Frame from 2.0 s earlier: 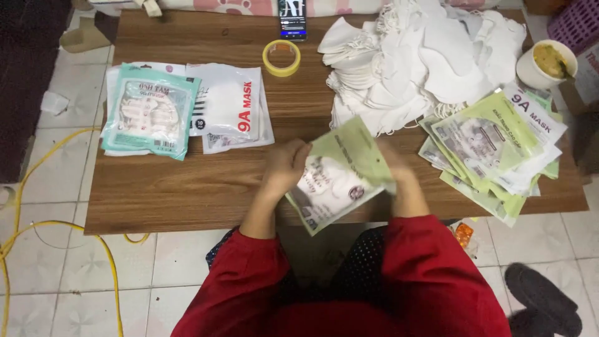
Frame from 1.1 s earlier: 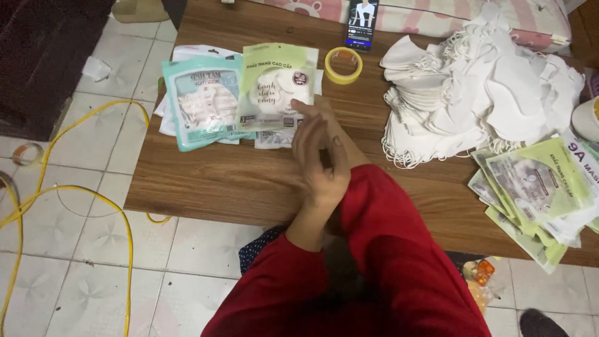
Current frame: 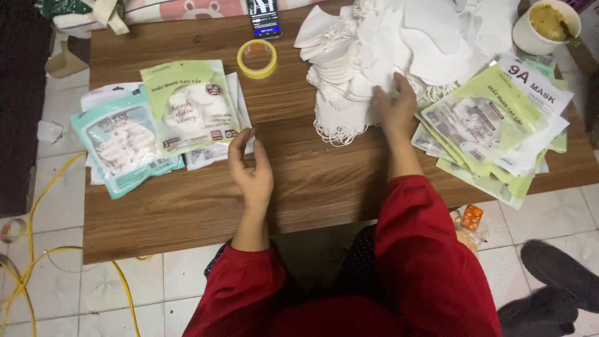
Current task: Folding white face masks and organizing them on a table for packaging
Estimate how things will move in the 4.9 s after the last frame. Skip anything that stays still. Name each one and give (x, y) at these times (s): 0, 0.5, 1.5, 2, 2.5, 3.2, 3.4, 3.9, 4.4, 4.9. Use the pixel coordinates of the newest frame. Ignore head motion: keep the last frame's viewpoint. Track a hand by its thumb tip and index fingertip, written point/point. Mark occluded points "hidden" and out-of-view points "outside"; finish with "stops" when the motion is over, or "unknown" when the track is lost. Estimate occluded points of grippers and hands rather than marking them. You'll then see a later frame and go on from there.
bunch of white masks: (382, 67) (381, 60) (329, 56) (322, 145) (315, 138) stops
stack of folded white masks: hidden hidden hidden hidden hidden (266, 142) (273, 152) (284, 155) (282, 154) (287, 160)
white face mask: hidden hidden hidden hidden hidden hidden hidden (326, 138) (326, 138) (314, 169)
left hand: (257, 142)/(248, 131) (263, 141)/(257, 130) (248, 143)/(240, 131) (254, 141)/(245, 129) (272, 142)/(271, 133) (258, 141)/(262, 136) (252, 141)/(258, 135) (267, 142)/(273, 141) (266, 143)/(271, 141) (278, 145)/(285, 144)
right hand: (383, 88)/(395, 75) (376, 90)/(383, 80) (364, 49)/(366, 39) (350, 130)/(352, 116) (351, 125)/(352, 119) (332, 134)/(334, 119) (335, 140)/(340, 117) (336, 140)/(338, 118) (334, 137)/(337, 124) (313, 148)/(315, 141)

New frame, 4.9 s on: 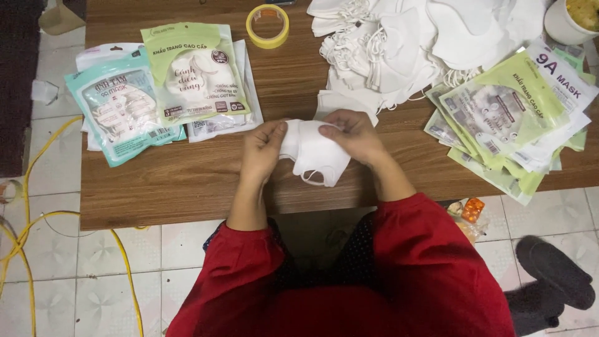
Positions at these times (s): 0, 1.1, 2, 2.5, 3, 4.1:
stack of folded white masks: (292, 139) (285, 124) (280, 122) (301, 146) (306, 151) (286, 134)
white face mask: hidden (332, 119) (331, 127) (313, 150) (312, 152) hidden
left hand: (283, 123)/(291, 123) (276, 124)/(282, 121) (270, 121)/(275, 119) (287, 124)/(294, 122) (296, 128)/(298, 125) (270, 121)/(273, 118)
right hand: (320, 129)/(323, 121) (338, 109)/(339, 104) (338, 114)/(339, 106) (305, 127)/(310, 125) (304, 130)/(310, 126) (336, 121)/(338, 107)

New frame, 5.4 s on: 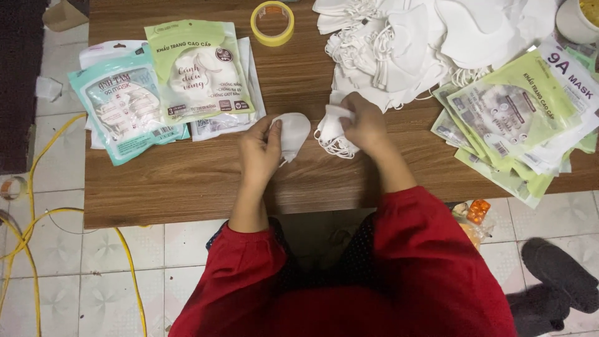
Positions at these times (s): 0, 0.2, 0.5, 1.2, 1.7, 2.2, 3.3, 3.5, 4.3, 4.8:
stack of folded white masks: (292, 133) (293, 132) (303, 150) (307, 149) (310, 144) (286, 126) (311, 149) (313, 152) (300, 140) (297, 138)
white face mask: (335, 124) (333, 143) (314, 155) (309, 149) hidden hidden hidden hidden hidden hidden
white face mask: hidden hidden hidden hidden hidden (340, 121) (322, 149) (319, 153) hidden hidden
left hand: (276, 120)/(280, 117) (277, 120)/(281, 117) (297, 126)/(301, 124) (300, 128)/(302, 124) (296, 132)/(308, 124) (265, 125)/(273, 107) (312, 132)/(311, 127) (313, 132)/(313, 130) (286, 120)/(286, 119) (278, 116)/(286, 120)
right hand: (346, 120)/(343, 109) (331, 128)/(331, 118) (311, 137)/(313, 132) (307, 137)/(320, 113) (322, 122)/(325, 119) (350, 122)/(353, 102) (316, 132)/(320, 128) (312, 135)/(317, 130) (348, 123)/(352, 103) (350, 117)/(352, 107)

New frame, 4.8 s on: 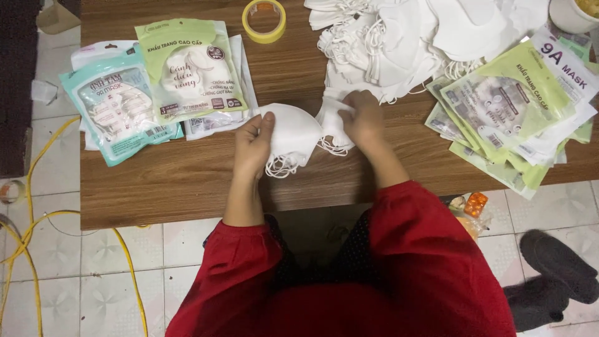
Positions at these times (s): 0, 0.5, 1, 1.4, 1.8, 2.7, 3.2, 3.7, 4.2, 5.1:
stack of folded white masks: (291, 135) (286, 133) (306, 147) (307, 146) (287, 136) (291, 137) (281, 133) (302, 144) (303, 142) (283, 130)
white face mask: (336, 120) (336, 132) (314, 147) (311, 146) hidden hidden hidden hidden hidden hidden
white face mask: hidden hidden hidden hidden (335, 114) (336, 116) (332, 110) (309, 144) (307, 142) hidden
left hand: (271, 113)/(279, 117) (272, 116)/(276, 117) (295, 124)/(303, 130) (296, 124)/(301, 124) (267, 115)/(270, 115) (270, 116)/(272, 118) (266, 114)/(268, 115) (287, 118)/(292, 122) (286, 120)/(289, 120) (266, 113)/(270, 112)
right hand: (344, 113)/(347, 102) (334, 111)/(340, 98) (313, 127)/(318, 120) (312, 127)/(316, 121) (342, 114)/(344, 103) (350, 112)/(351, 102) (348, 97)/(350, 90) (309, 126)/(313, 122) (316, 119)/(317, 118) (348, 109)/(351, 102)

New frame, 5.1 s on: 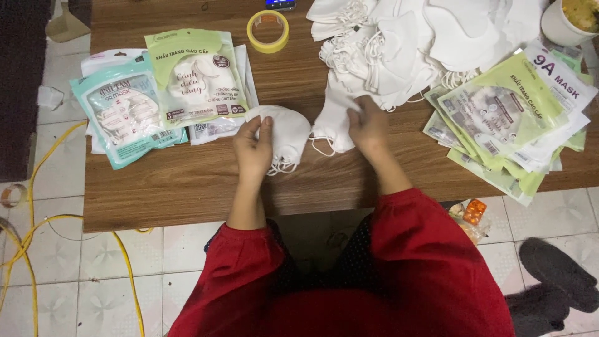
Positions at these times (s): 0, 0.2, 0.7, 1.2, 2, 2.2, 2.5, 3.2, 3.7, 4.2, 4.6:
stack of folded white masks: (285, 135) (286, 134) (304, 147) (304, 147) (286, 134) (285, 134) (283, 133) (304, 147) (305, 147) (283, 132) (281, 133)
white face mask: (336, 118) (334, 123) (311, 147) (308, 147) hidden hidden hidden hidden hidden hidden hidden
white face mask: hidden hidden hidden hidden (333, 121) (332, 123) (334, 122) (312, 147) (308, 147) hidden hidden
left hand: (269, 118)/(273, 117) (270, 119)/(272, 117) (289, 122)/(293, 123) (292, 125)/(294, 124) (268, 117)/(271, 115) (266, 117)/(269, 115) (268, 119)/(269, 116) (289, 123)/(293, 125) (289, 126)/(290, 125) (261, 116)/(264, 113) (268, 120)/(267, 117)
right hand: (348, 116)/(351, 109) (344, 108)/(344, 104) (308, 127)/(315, 126) (309, 125)/(314, 125) (346, 124)/(350, 110) (346, 115)/(348, 107) (351, 106)/(350, 100) (314, 126)/(316, 125) (315, 126)/(317, 123) (340, 124)/(347, 106) (346, 107)/(346, 102)

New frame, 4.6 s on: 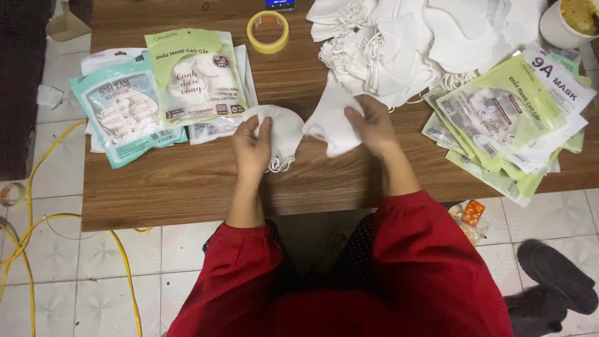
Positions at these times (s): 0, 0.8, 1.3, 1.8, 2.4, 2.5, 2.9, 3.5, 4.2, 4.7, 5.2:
stack of folded white masks: (281, 133) (308, 148) (310, 142) (310, 144) (303, 139) (304, 138) (305, 142) (309, 140) (319, 148) (310, 155) (313, 141)
white face mask: (334, 118) (316, 149) hidden hidden hidden hidden hidden hidden hidden hidden hidden
white face mask: hidden hidden (396, 51) (402, 35) (312, 136) (308, 136) (308, 140) hidden hidden hidden hidden
white face mask: hidden hidden hidden hidden hidden hidden hidden (402, 48) (402, 43) (324, 132) (315, 138)
left hand: (267, 120)/(266, 117) (300, 126)/(299, 125) (290, 122)/(292, 120) (292, 125)/(294, 121) (283, 120)/(288, 120) (282, 118)/(289, 120) (287, 120)/(289, 121) (286, 120)/(289, 118) (299, 127)/(299, 126) (302, 129)/(305, 131) (292, 120)/(299, 120)
right hand: (346, 107)/(345, 102) (315, 130)/(317, 131) (404, 67)/(417, 63) (411, 58)/(420, 59) (326, 129)/(329, 125) (324, 129)/(326, 126) (322, 131)/(327, 128) (395, 66)/(417, 64) (421, 59)/(426, 57) (345, 122)/(344, 120) (333, 130)/(337, 129)

